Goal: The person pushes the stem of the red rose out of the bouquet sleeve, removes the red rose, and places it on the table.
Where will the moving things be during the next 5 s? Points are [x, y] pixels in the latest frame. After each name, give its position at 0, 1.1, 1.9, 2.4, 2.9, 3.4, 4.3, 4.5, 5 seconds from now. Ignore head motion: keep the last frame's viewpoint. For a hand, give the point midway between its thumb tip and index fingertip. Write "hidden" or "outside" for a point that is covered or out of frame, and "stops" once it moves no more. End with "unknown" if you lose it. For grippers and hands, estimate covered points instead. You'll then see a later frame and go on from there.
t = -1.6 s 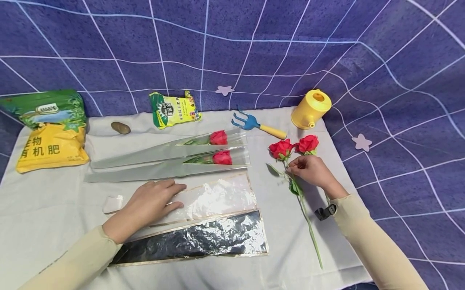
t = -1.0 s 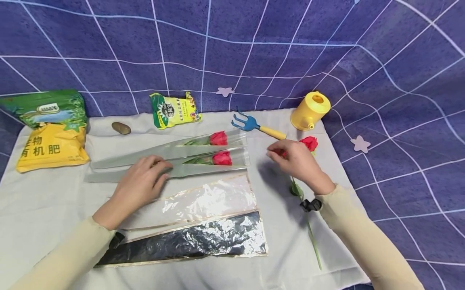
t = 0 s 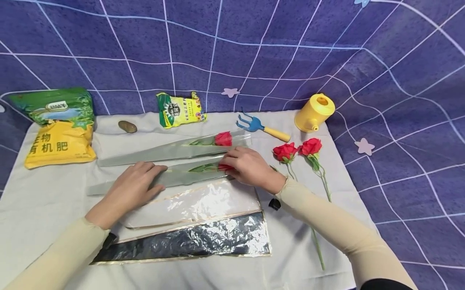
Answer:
red rose: [225, 168] [246, 153] [276, 126] [283, 116] [280, 112] [295, 108] [287, 113] [282, 115] [279, 115]
grey-green translucent bouquet sleeve: [179, 175] [187, 168] [207, 163] [211, 159] [207, 164] [212, 165] [202, 158] [201, 160] [204, 166]
left hand: [160, 178] [164, 170] [184, 167] [186, 178] [191, 177] [191, 179] [164, 167] [164, 167] [182, 174]
right hand: [218, 168] [240, 153] [230, 145] [235, 137] [216, 154] [234, 142] [251, 126] [248, 127] [230, 143]

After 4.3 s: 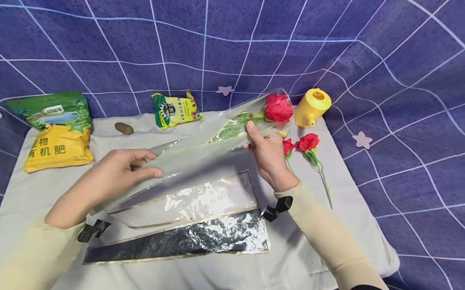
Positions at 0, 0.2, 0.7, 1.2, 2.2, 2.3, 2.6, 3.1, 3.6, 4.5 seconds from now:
red rose: [278, 109] [274, 111] [270, 111] [275, 106] [293, 109] [294, 112] [294, 114] [281, 119] [277, 110] [279, 113]
grey-green translucent bouquet sleeve: [193, 156] [192, 159] [195, 164] [196, 167] [199, 170] [200, 169] [200, 169] [197, 170] [196, 169] [193, 173]
left hand: [157, 167] [157, 167] [175, 173] [177, 172] [180, 178] [177, 179] [184, 172] stops
right hand: [243, 123] [240, 125] [221, 141] [218, 137] [221, 142] [223, 140] [220, 143] [229, 139] [232, 136] [219, 144]

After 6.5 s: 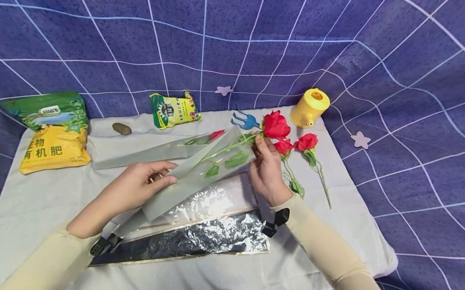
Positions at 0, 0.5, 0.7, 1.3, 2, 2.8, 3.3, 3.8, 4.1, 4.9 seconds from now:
red rose: [275, 126] [301, 121] [306, 122] [350, 122] [352, 134] [310, 142] [315, 140] stops
left hand: [173, 174] [160, 165] [162, 169] [177, 174] [176, 179] [178, 173] [177, 178] [164, 188] [152, 169] [158, 154]
right hand: [253, 135] [276, 129] [282, 131] [323, 131] [341, 152] [304, 163] [303, 160] [306, 147] [276, 136] [204, 143]

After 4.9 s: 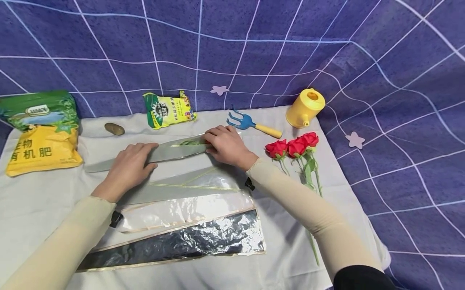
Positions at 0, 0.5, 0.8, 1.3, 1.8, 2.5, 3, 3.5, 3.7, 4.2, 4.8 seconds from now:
red rose: [207, 142] [215, 142] [220, 147] [230, 139] [253, 134] [261, 124] [265, 122] [262, 112] [267, 111] [274, 120] [279, 109]
grey-green translucent bouquet sleeve: [169, 151] [172, 152] [174, 159] [180, 160] [193, 158] [200, 163] [201, 163] [198, 163] [197, 164] [199, 166] [202, 157]
left hand: [152, 154] [153, 156] [152, 165] [154, 165] [171, 167] [171, 181] [170, 186] [176, 182] [176, 179] [178, 180] [168, 179]
right hand: [200, 144] [208, 143] [215, 150] [219, 153] [205, 157] [211, 152] [214, 143] [206, 144] [201, 147] [207, 149] [228, 133]

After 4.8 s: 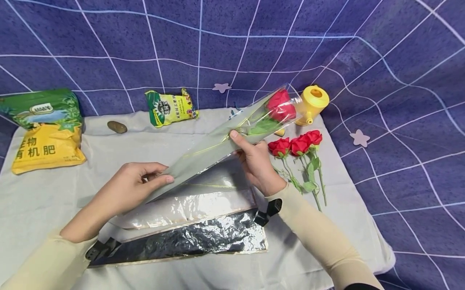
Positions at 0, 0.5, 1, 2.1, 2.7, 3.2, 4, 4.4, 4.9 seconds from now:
red rose: [281, 106] [279, 106] [278, 103] [301, 94] [294, 103] [283, 104] [285, 101] [287, 98] [290, 104]
left hand: [169, 177] [168, 181] [172, 179] [166, 180] [173, 173] [169, 175] [174, 171] [176, 171] [167, 176]
right hand: [229, 131] [226, 130] [219, 132] [226, 130] [220, 136] [232, 127] [225, 129] [214, 138] [220, 136]

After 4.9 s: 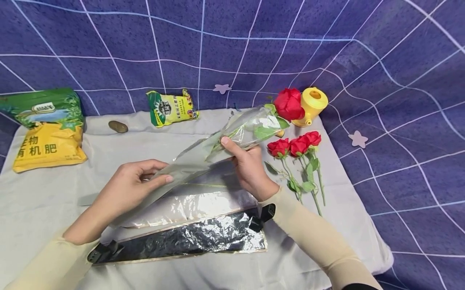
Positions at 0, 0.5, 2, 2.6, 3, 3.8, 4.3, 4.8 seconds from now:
red rose: [289, 105] [296, 102] [283, 100] [292, 105] [292, 103] [291, 111] [292, 111] [321, 109]
grey-green translucent bouquet sleeve: [196, 158] [197, 155] [197, 160] [192, 161] [194, 163] [188, 172] [184, 172] [183, 159]
left hand: [169, 175] [168, 171] [176, 175] [168, 178] [173, 184] [167, 192] [163, 189] [148, 164]
right hand: [221, 136] [225, 130] [217, 137] [226, 132] [230, 137] [257, 125] [258, 126] [286, 120]

